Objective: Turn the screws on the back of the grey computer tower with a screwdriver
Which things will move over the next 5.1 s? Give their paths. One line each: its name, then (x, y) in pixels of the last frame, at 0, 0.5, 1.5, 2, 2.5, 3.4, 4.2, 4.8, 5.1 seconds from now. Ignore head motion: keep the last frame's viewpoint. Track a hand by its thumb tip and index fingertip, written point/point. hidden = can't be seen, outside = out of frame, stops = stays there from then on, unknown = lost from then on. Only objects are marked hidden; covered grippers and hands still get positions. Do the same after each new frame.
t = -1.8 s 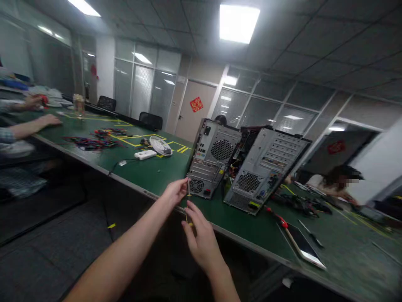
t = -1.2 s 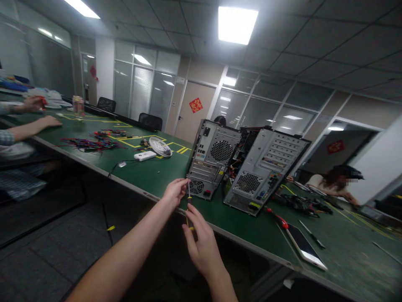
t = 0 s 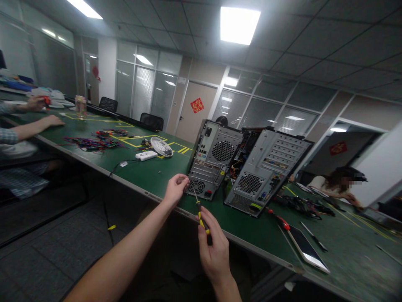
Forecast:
yellow and black screwdriver: (200, 211) (206, 212) (207, 211) (208, 213) (204, 211) (195, 203) (190, 198) (185, 195) (187, 200)
right hand: (201, 228)/(199, 212) (208, 226)/(205, 211) (209, 225)/(206, 211) (209, 225)/(206, 212) (206, 226)/(203, 212) (195, 220)/(190, 207) (186, 219)/(181, 206) (176, 211)/(177, 197) (182, 214)/(182, 197)

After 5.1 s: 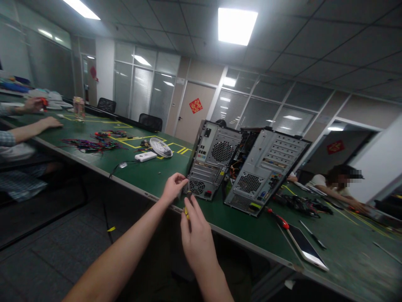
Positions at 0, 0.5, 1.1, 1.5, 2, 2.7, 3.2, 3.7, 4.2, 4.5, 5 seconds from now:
yellow and black screwdriver: (188, 200) (191, 200) (191, 200) (189, 204) (198, 191) (196, 194) (198, 194) (203, 195) (201, 196) (200, 196) (208, 200)
left hand: (188, 180)/(185, 180) (188, 181)/(185, 180) (190, 184)/(185, 179) (190, 184)/(186, 180) (193, 180)/(189, 178) (192, 181)/(189, 179) (192, 182)/(189, 176) (192, 182)/(190, 177) stops
right hand: (183, 215)/(183, 197) (185, 211)/(185, 202) (188, 212)/(186, 199) (184, 210)/(186, 201) (198, 201)/(196, 189) (195, 200)/(196, 188) (197, 205)/(195, 195) (204, 206)/(203, 197) (198, 206)/(195, 197) (198, 205)/(194, 196) (208, 205)/(206, 201)

